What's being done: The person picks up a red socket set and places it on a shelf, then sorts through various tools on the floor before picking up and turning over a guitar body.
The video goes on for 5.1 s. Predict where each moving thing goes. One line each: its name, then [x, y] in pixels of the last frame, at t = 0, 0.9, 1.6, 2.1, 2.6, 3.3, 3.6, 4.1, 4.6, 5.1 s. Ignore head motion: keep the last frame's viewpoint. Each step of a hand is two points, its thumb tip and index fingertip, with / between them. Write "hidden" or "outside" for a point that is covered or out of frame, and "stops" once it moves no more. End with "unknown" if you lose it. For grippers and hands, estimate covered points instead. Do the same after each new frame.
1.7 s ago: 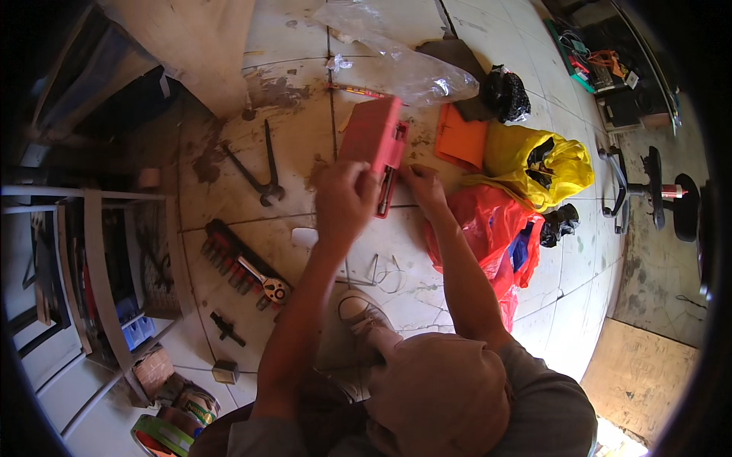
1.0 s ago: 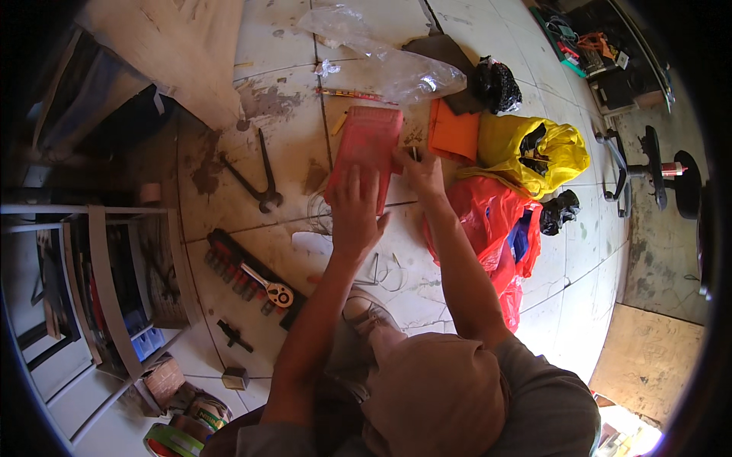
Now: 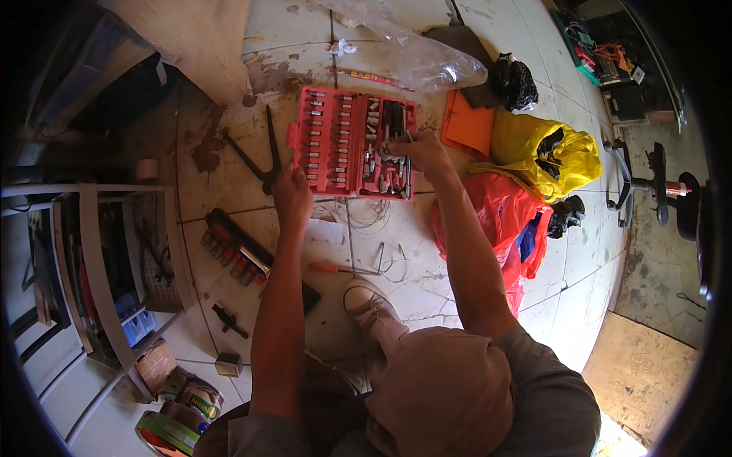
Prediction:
small dark metal tool: [408, 137] hidden [406, 144] [440, 144] [445, 144] [434, 147] [404, 157] [401, 156] [395, 157] [396, 144]
left hand: [300, 168]/[299, 168] [302, 170]/[301, 167] [302, 172]/[303, 168] [303, 172]/[302, 166] [303, 172]/[301, 168] [303, 172]/[302, 167] [303, 173]/[302, 167] [302, 174]/[301, 168] [334, 176]/[324, 159] [392, 166]/[389, 147]
right hand: [391, 148]/[394, 148] [384, 156]/[400, 150] [398, 158]/[407, 154] [427, 146]/[431, 146] [431, 146]/[433, 141] [421, 148]/[424, 144] [393, 164]/[398, 151] [389, 163]/[395, 152] [391, 164]/[391, 153] [395, 160]/[399, 157]

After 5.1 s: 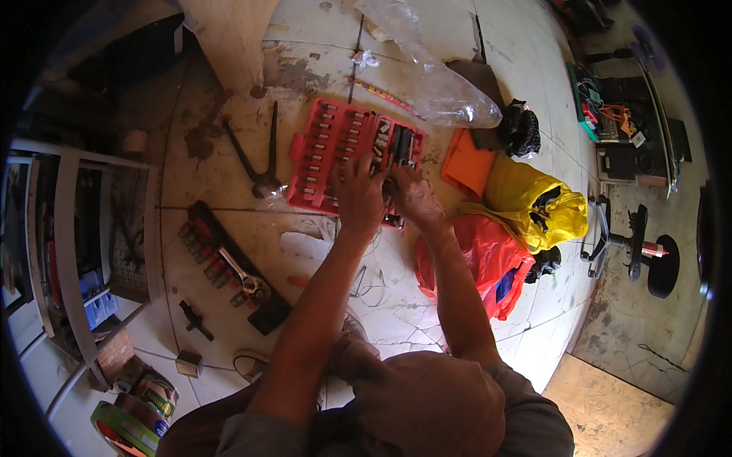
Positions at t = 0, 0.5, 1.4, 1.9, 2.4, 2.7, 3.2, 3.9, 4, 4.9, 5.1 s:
red socket set case: [357, 160] [357, 160] [356, 162] [352, 162] [381, 170] [368, 164] [374, 165] [395, 166] [376, 145] [368, 150] [366, 151]
small dark metal tool: [392, 169] [397, 155] [402, 169] [420, 186] [420, 194] [413, 184] hidden hidden hidden hidden hidden
left hand: [383, 189]/[385, 170] [355, 198]/[353, 177] [296, 184]/[281, 165] [290, 175]/[283, 171] [346, 180]/[334, 162] [326, 175]/[316, 161] [330, 176]/[322, 162] [391, 206]/[394, 186] [389, 184]/[400, 159] [387, 194]/[393, 163] [386, 200]/[388, 168]
right hand: [388, 185]/[392, 182] [387, 160]/[391, 152] [391, 169]/[394, 161] [415, 182]/[412, 187] [423, 182]/[415, 195] [406, 182]/[398, 176] [397, 174]/[396, 175] [430, 191]/[408, 192] [441, 186]/[419, 186] [479, 240]/[467, 236] [450, 231]/[439, 228]

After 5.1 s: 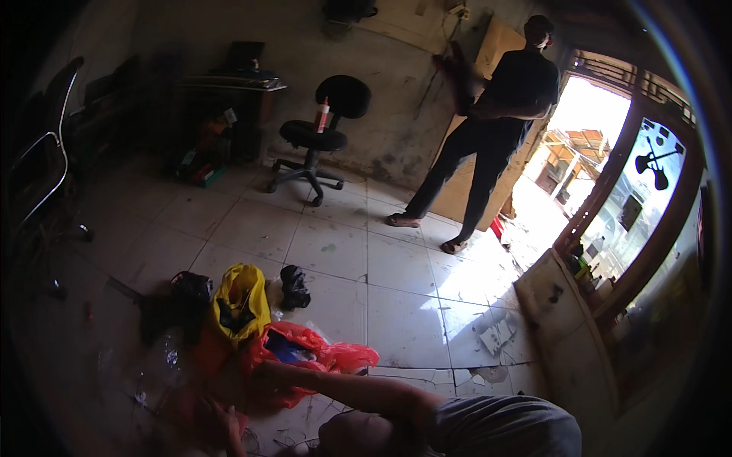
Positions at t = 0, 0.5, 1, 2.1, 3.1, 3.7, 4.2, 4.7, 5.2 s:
red socket set case: [194, 414] [194, 415] [194, 410] [203, 446] outside outside outside outside outside
left hand: [230, 407]/[208, 400] [228, 407]/[191, 408] [221, 410]/[195, 406] [205, 441]/[191, 442] outside outside outside outside outside
right hand: [242, 384]/[241, 389] [208, 387]/[212, 384] [213, 398]/[213, 389] [202, 425]/[196, 425] outside outside outside outside outside

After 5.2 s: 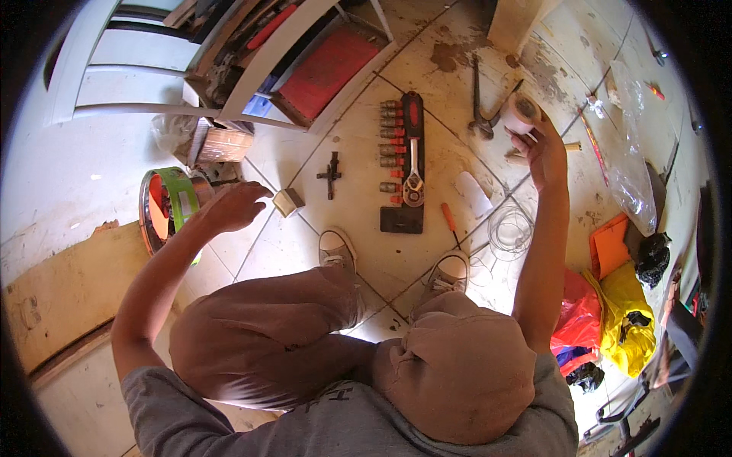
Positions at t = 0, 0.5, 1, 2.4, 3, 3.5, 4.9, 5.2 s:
roll of tape: [522, 112] [518, 169] [404, 230] [364, 168] [361, 170] stops
long wooden sanding block: [223, 37] [223, 37] [223, 37] [223, 37] [223, 37] [223, 37] [258, 7] [410, 50]
left hand: [264, 204]/[272, 193] [344, 237]/[350, 220] [404, 258]/[415, 210] [376, 181]/[362, 157] [375, 180]/[364, 153] [370, 184]/[349, 154] stops
right hand: [538, 119]/[528, 104] [531, 177]/[520, 157] [423, 234]/[417, 220] [401, 132]/[408, 114] [415, 118]/[432, 110] [302, 5]/outside [368, 3]/outside [478, 110]/[471, 59]

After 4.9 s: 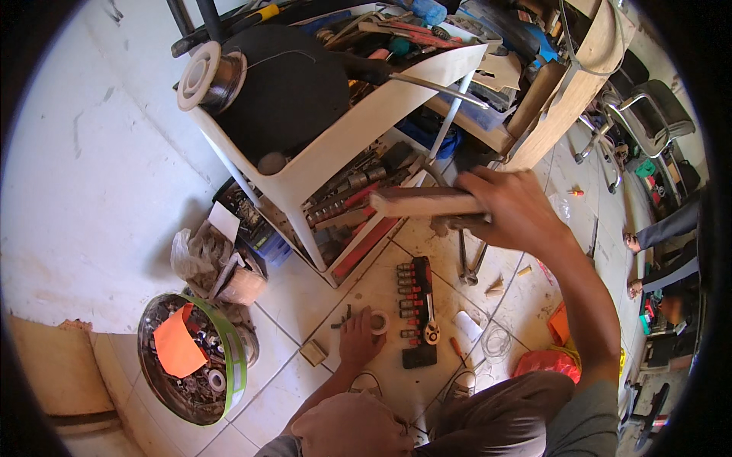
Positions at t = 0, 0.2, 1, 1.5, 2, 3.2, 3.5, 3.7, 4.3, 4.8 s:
long wooden sanding block: [432, 202] [480, 245] [504, 337] [505, 340] [510, 343] [358, 175] [346, 179] stops
white three-tier tool cart: [337, 154] [337, 154] [337, 154] [337, 154] [337, 154] [337, 154] [336, 161] [344, 163] [331, 168] [349, 166]
small dark metal tool: hidden hidden hidden hidden hidden [307, 340] [311, 304] [324, 294] stops
left hand: [383, 332]/[368, 308] [381, 335]/[366, 309] [339, 159]/[330, 156] [350, 156]/[359, 137] [362, 138]/[344, 129] [322, 324]/[324, 338] [329, 298]/[319, 290] [339, 289]/[325, 282] stops
right hand: [478, 218]/[468, 188] [506, 275]/[501, 245] [487, 337]/[484, 332] [486, 339]/[484, 337] [494, 342]/[493, 337] [365, 148]/[356, 158] [438, 127]/[454, 138] [425, 130]/[440, 117] [427, 135]/[433, 134] [439, 147]/[445, 145]

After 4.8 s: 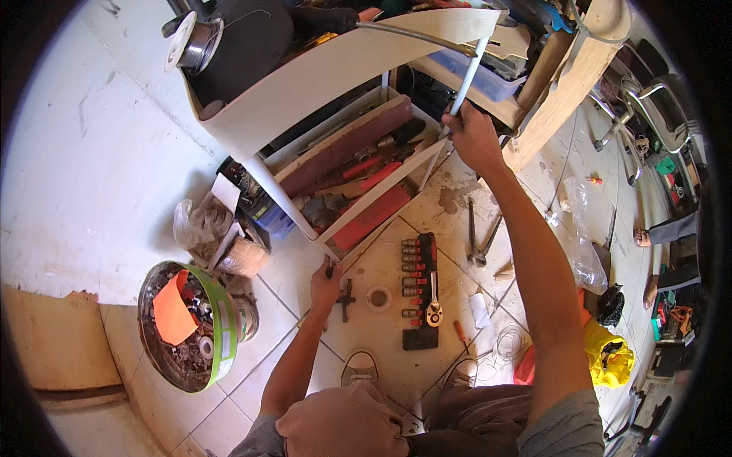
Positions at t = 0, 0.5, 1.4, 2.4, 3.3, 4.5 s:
white three-tier tool cart: [343, 131] [362, 124] [353, 164] stops
black cross-shaped tool: [345, 299] [345, 299] [342, 304] [335, 280] [334, 276] [324, 310]
small dark metal tool: [329, 271] [343, 250] [311, 293] [308, 269] hidden hidden
left hand: [340, 265]/[327, 255] [353, 247]/[341, 241] [310, 281]/[313, 274] [307, 271]/[302, 267] [322, 273]/[327, 262] [331, 289]/[336, 295]
right hand: [444, 117]/[451, 115] [449, 92]/[458, 90] [345, 300]/[340, 293] [338, 267]/[330, 279] [335, 269]/[332, 266] [420, 292]/[434, 289]

